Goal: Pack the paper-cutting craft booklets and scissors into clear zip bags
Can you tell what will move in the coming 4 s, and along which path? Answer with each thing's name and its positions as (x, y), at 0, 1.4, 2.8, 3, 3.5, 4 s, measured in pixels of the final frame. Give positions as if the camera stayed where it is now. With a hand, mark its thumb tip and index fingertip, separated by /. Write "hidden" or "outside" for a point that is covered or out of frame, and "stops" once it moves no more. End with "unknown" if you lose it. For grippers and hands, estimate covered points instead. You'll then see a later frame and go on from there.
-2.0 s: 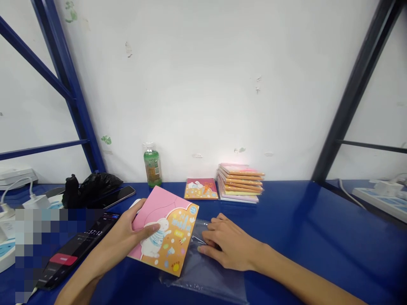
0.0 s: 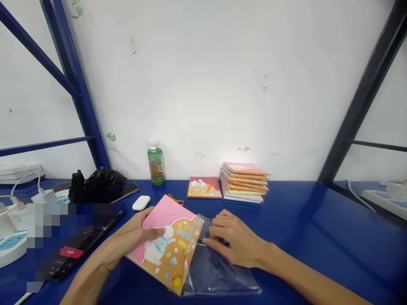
light pink craft booklet with rabbit cover: (167, 243) (181, 241) (211, 182) (207, 185) (207, 218) (172, 218)
clear plastic bag: (218, 263) (227, 267) (211, 222) (209, 224) (207, 215) (172, 216)
left hand: (169, 226)/(167, 212) (183, 226)/(179, 206) (199, 210)/(198, 203) (195, 207)/(195, 202) (196, 212)/(196, 200) (160, 197)/(156, 190)
right hand: (206, 242)/(217, 247) (214, 213)/(224, 230) (229, 193)/(219, 179) (227, 197)/(219, 182) (227, 198)/(219, 189) (216, 211)/(206, 202)

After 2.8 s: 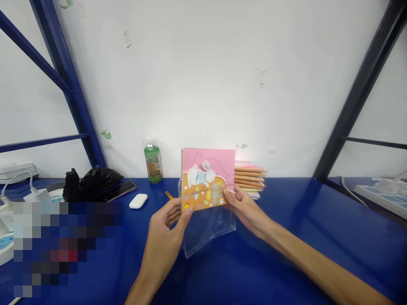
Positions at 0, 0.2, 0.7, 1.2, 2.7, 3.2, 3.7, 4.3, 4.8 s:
light pink craft booklet with rabbit cover: (207, 179) (204, 182) (204, 214) (168, 215) (181, 230) (179, 235) (177, 237) (182, 231) (183, 234)
clear plastic bag: (207, 219) (205, 220) (204, 212) (168, 213) (181, 228) (179, 232) (177, 234) (182, 230) (183, 233)
orange scissors: (170, 197) (170, 197) (170, 197) hidden hidden hidden (126, 250) (171, 242) (170, 248)
left hand: (195, 207)/(194, 200) (192, 204)/(191, 199) (192, 209)/(193, 197) (155, 194)/(152, 187) (167, 202)/(168, 203) (164, 210)/(167, 203) (166, 210)/(169, 204) (168, 209)/(169, 202) (167, 214)/(153, 226)
right hand: (225, 190)/(216, 176) (223, 193)/(215, 179) (223, 195)/(215, 185) (213, 208)/(203, 199) unknown

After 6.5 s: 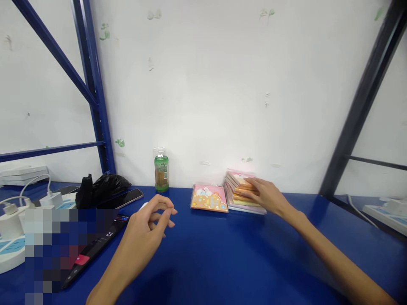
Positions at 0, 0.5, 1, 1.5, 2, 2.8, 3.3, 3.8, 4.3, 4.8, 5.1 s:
magenta craft paper booklet: (244, 179) (213, 233) (214, 263) (220, 227) (221, 230) (222, 231) (224, 233) (214, 225) (215, 224) (214, 225) (213, 221)
clear plastic bag: (244, 179) (209, 232) (209, 262) (213, 228) (212, 233) (212, 233) (213, 236) (204, 228) (206, 227) (205, 228) (205, 224)
rabbit cover card: (244, 180) (210, 239) (202, 268) (203, 225) (203, 229) (204, 230) (205, 232) (197, 224) (198, 222) (198, 223) (197, 219)
pink scissors: hidden hidden (217, 289) (201, 235) (200, 235) (203, 235) (205, 237) (194, 229) (195, 228) (195, 229) (193, 225)
left hand: (175, 206)/(172, 210) (215, 225)/(215, 222) (204, 249)/(203, 237) (199, 218)/(199, 210) (202, 223)/(194, 211) (205, 224)/(197, 212) (204, 228)/(197, 217) (196, 222)/(186, 209) (195, 223)/(185, 209) (200, 225)/(182, 205) (195, 224)/(182, 205)
right hand: (244, 189)/(244, 181) (225, 258)/(215, 239) (224, 224)/(223, 236) (229, 212)/(234, 227) (228, 214)/(234, 231) (230, 213)/(227, 228) (229, 214)/(229, 230) (239, 249)/(220, 225) (237, 246)/(220, 223) (236, 247)/(218, 222) (231, 226)/(222, 217)

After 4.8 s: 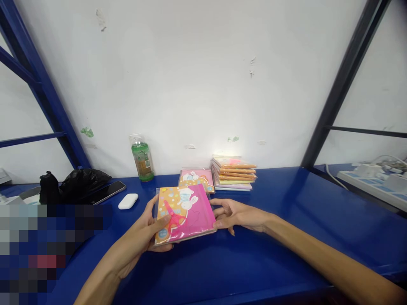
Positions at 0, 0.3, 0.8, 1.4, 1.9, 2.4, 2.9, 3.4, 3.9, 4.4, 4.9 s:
magenta craft paper booklet: (184, 213) (185, 210) (183, 205) (183, 205) (187, 203) (200, 206) (204, 218) (204, 220) (202, 203) (198, 212) (254, 228)
clear plastic bag: (184, 214) (184, 210) (182, 206) (183, 206) (185, 204) (182, 209) (146, 220) (153, 222) (139, 228) stops
rabbit cover card: (177, 211) (176, 207) (175, 202) (177, 204) (179, 201) (191, 203) (194, 217) (193, 219) (191, 201) (186, 210) (175, 217)
pink scissors: (174, 217) (172, 213) (169, 209) (170, 207) (171, 207) (185, 207) (188, 220) (189, 223) (190, 201) (183, 213) (172, 213)
left hand: (177, 213)/(161, 194) (173, 212)/(162, 194) (170, 210)/(169, 201) (167, 207)/(170, 200) (170, 208)/(171, 200) (173, 210)/(168, 195) (143, 216)/(131, 198) (146, 207)/(145, 200) (165, 206)/(168, 214) (183, 208)/(180, 223) (178, 212)/(174, 225)
right hand: (215, 229)/(200, 206) (211, 209)/(203, 201) (214, 215)/(203, 195) (214, 204)/(215, 184) (218, 187)/(211, 189) (214, 202)/(210, 186) (217, 212)/(214, 207) (214, 210)/(215, 203) (218, 197)/(211, 191) (213, 207)/(209, 200) (264, 214)/(257, 209)

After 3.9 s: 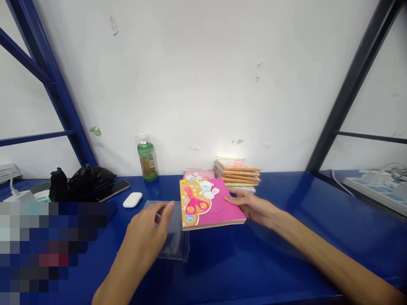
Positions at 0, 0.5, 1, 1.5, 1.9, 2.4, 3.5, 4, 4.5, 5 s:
magenta craft paper booklet: (211, 202) (208, 211) (261, 231) (298, 242) stops
rabbit cover card: (199, 201) (196, 209) (188, 214) (210, 245) stops
pink scissors: (195, 202) (189, 213) (178, 213) (239, 239) stops
yellow craft paper booklet: (237, 164) (237, 164) (237, 164) (237, 164) (238, 163) (262, 192) (225, 225) (192, 211) (195, 211) (207, 218)
clear plastic bag: (237, 164) (237, 164) (237, 164) (237, 164) (238, 163) (261, 191) (227, 228) (287, 192) (295, 196) (308, 202)
rabbit cover card: hidden hidden hidden (242, 165) (243, 165) (266, 198) (241, 220) (206, 210) (208, 209) (220, 214)
pink scissors: (238, 164) (238, 164) (238, 164) (238, 164) (243, 164) (278, 187) (230, 208) (203, 200) (205, 198) (217, 207)
left hand: (170, 205)/(173, 214) (189, 208)/(185, 222) (184, 211)/(180, 224) (193, 211)/(188, 209) (181, 208)/(185, 213) (195, 205)/(206, 209) (195, 212)/(198, 220) (179, 207)/(183, 207) (182, 207)/(187, 204) (191, 214)/(192, 217)
right hand: (223, 199)/(215, 193) (218, 208)/(213, 202) (269, 218)/(262, 213) (282, 173)/(278, 181) (254, 165)/(257, 171) (284, 180)/(269, 177) (244, 212)/(232, 212) (297, 180)/(284, 175) unknown

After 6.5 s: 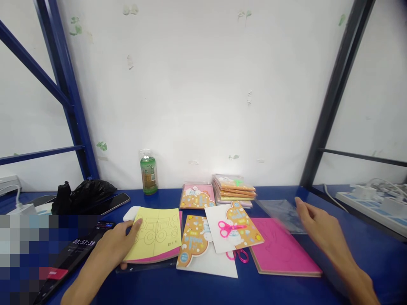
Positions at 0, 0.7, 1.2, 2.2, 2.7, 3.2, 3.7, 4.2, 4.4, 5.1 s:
clear plastic bag: (149, 266) (149, 266) (149, 266) (149, 266) (149, 266) (149, 266) (153, 244) (158, 242) (159, 238) (155, 205)
yellow craft paper booklet: (153, 235) (155, 234) (154, 235) (202, 272) (208, 252) (236, 246) (244, 232) (243, 231) (241, 232) (223, 253)
right hand: (294, 201)/(296, 219) (288, 218)/(290, 229) (287, 218)/(289, 227) (216, 272)/(217, 239) (220, 243)/(218, 221) (244, 220)/(234, 211) (250, 210)/(239, 209) (249, 211)/(240, 206) (249, 212)/(241, 205) (233, 225)/(221, 218)

